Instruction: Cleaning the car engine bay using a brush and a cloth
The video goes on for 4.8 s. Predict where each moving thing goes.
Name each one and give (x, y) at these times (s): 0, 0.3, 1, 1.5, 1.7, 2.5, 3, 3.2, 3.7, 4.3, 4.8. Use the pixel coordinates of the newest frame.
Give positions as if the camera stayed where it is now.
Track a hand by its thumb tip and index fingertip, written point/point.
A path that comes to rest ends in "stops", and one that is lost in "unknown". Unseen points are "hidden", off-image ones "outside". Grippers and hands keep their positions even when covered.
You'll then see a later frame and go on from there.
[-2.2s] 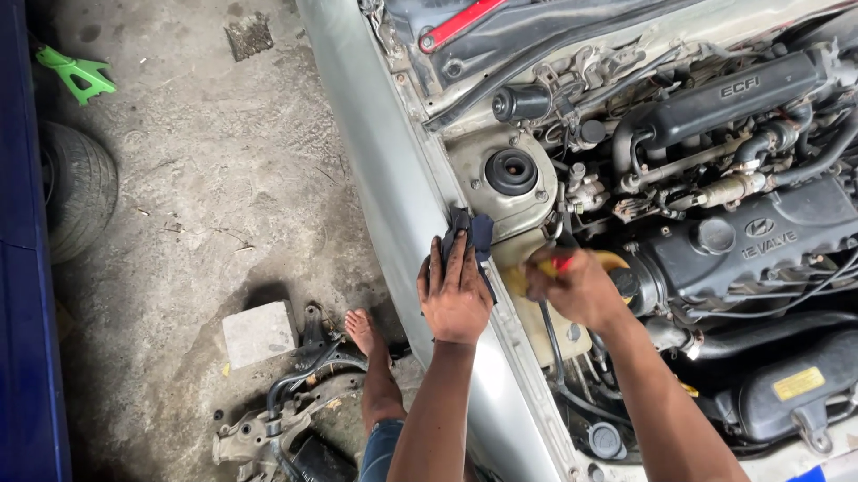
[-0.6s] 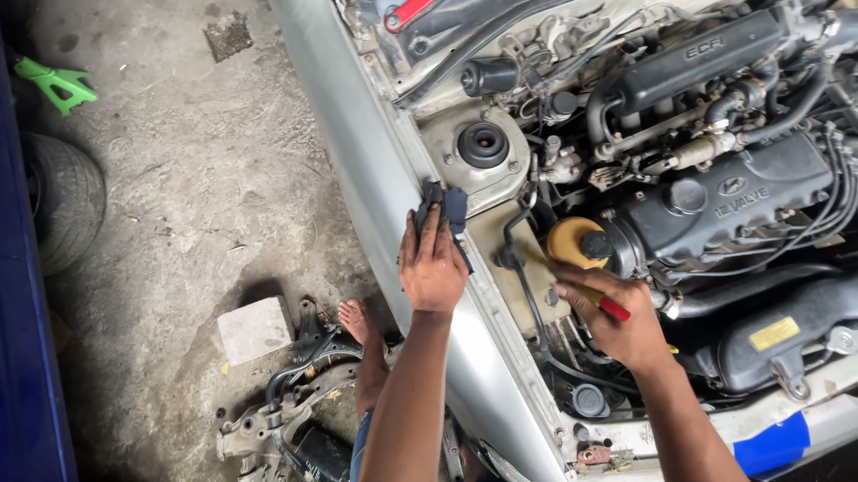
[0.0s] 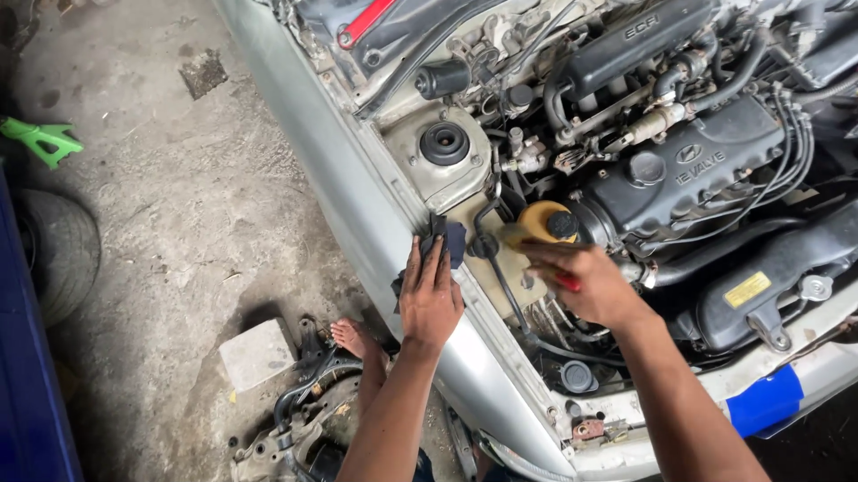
dark blue cloth: (440, 246) (451, 219) (452, 230) (456, 225) (452, 230) (458, 241) (460, 223) (468, 234) (456, 233) (481, 283) (521, 253)
yellow paintbrush with red tip: (539, 257) (525, 232) (531, 250) (551, 304) (564, 319) (550, 310) (570, 285) (567, 293) (579, 290) (610, 290) (588, 284)
left hand: (445, 274)/(450, 254) (457, 249)/(453, 219) (462, 256)/(453, 212) (457, 256)/(453, 211) (458, 258)/(454, 216) (472, 262)/(469, 230) (466, 243)/(470, 211) (461, 243)/(481, 223) (475, 253)/(465, 221) (513, 305)/(489, 273) (530, 289)/(527, 256)
right hand: (537, 290)/(523, 276) (515, 251)/(510, 232) (543, 272)/(528, 260) (548, 315)/(527, 299) (554, 326)/(535, 303) (542, 317)/(540, 301) (567, 292)/(562, 280) (563, 296)/(558, 284) (578, 289)/(574, 277) (610, 285)/(603, 276) (585, 277)/(578, 271)

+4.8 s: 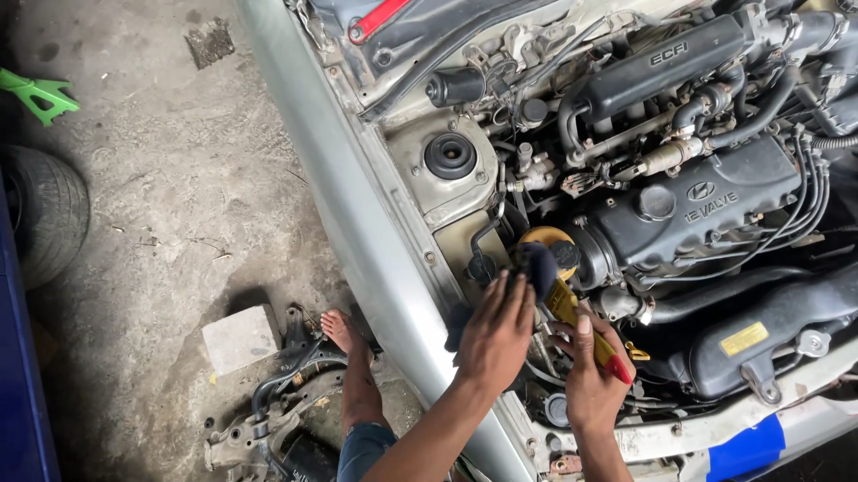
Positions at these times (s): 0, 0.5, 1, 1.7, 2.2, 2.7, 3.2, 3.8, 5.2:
dark blue cloth: (516, 281) (509, 248) (516, 274) (510, 251) (516, 258) (519, 315) (483, 325) (517, 399) (517, 448)
yellow paintbrush with red tip: (583, 329) (590, 326) (598, 336) (601, 354) (607, 359) (588, 371) (528, 408) (575, 479) outside
left hand: (522, 319)/(523, 286) (514, 268)/(502, 235) (506, 310)/(505, 276) (514, 283)/(501, 248) (521, 299)/(509, 256) (512, 320)/(520, 285) (455, 343)/(477, 316) (484, 410)/(514, 381) (485, 455)/(511, 433)
right hand: (581, 323)/(574, 312) (596, 325)/(586, 315) (605, 332)/(593, 326) (610, 354)/(601, 342) (617, 362)/(605, 349) (595, 367)/(585, 354) (548, 416)/(537, 402) (590, 477)/(578, 461) outside

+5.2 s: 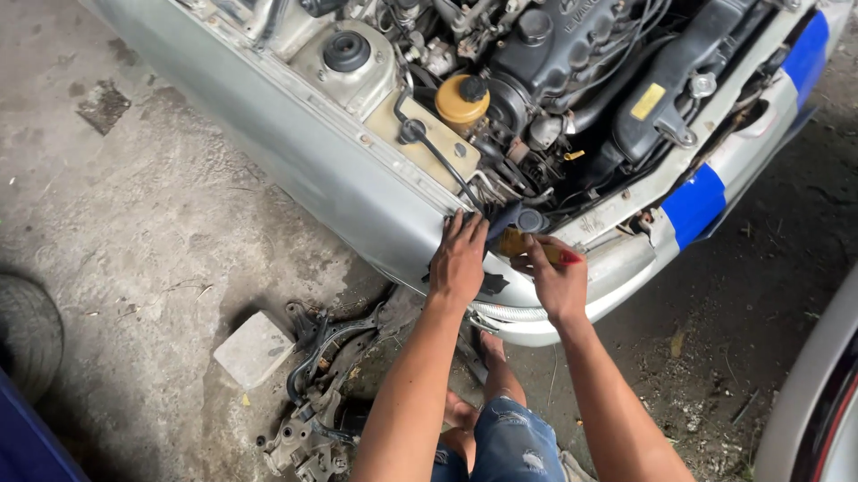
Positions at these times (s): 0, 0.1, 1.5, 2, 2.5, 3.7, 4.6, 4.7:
dark blue cloth: (493, 234) (506, 237) (513, 251) (512, 238) (465, 196) (533, 236) (590, 231) (610, 224)
yellow paintbrush with red tip: (532, 248) (557, 266) (582, 237) (618, 240) (647, 244) (629, 206) (644, 205) (714, 168)
left hand: (471, 252)/(485, 227) (480, 261)/(495, 234) (496, 250)/(492, 225) (500, 241)/(491, 208) (468, 191)/(434, 171) (527, 258)/(513, 220) (581, 253)/(576, 223) (599, 245)/(595, 214)
right hand: (524, 238)/(518, 236) (550, 255)/(547, 251) (575, 231)/(569, 238) (622, 235)/(609, 233) (650, 237)/(638, 239) (637, 198)/(631, 198) (651, 201)/(636, 200) (709, 163)/(699, 167)

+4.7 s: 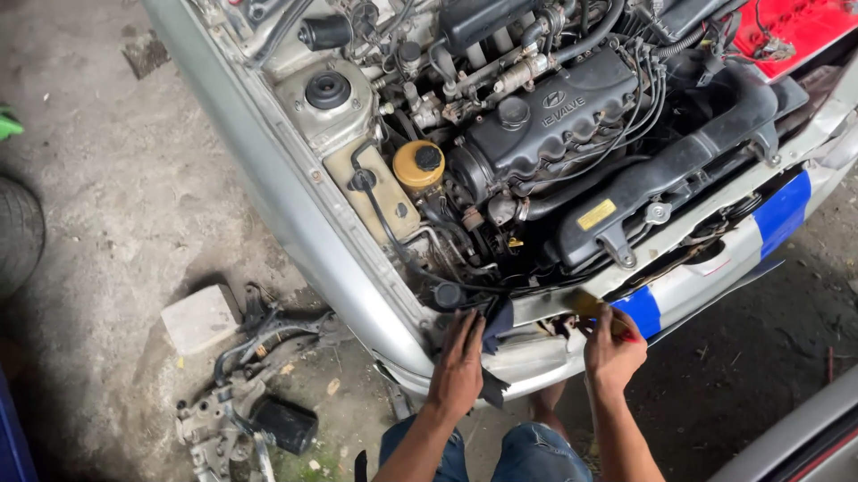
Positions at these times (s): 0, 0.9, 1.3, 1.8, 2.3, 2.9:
dark blue cloth: (492, 332) (578, 294) (540, 313) (503, 296) (568, 291) (562, 233)
yellow paintbrush with red tip: (599, 313) (651, 288) (646, 286) (625, 287) (613, 293) (618, 286)
left hand: (478, 349)/(481, 319) (578, 333)/(568, 289) (511, 345)/(525, 301) (496, 331)/(488, 300) (557, 327)/(556, 288) (614, 249)/(583, 244)
right hand: (595, 307)/(589, 306) (652, 285)/(647, 280) (642, 279)/(637, 280) (623, 293)/(615, 282) (616, 292)/(608, 282) (649, 337)/(618, 288)

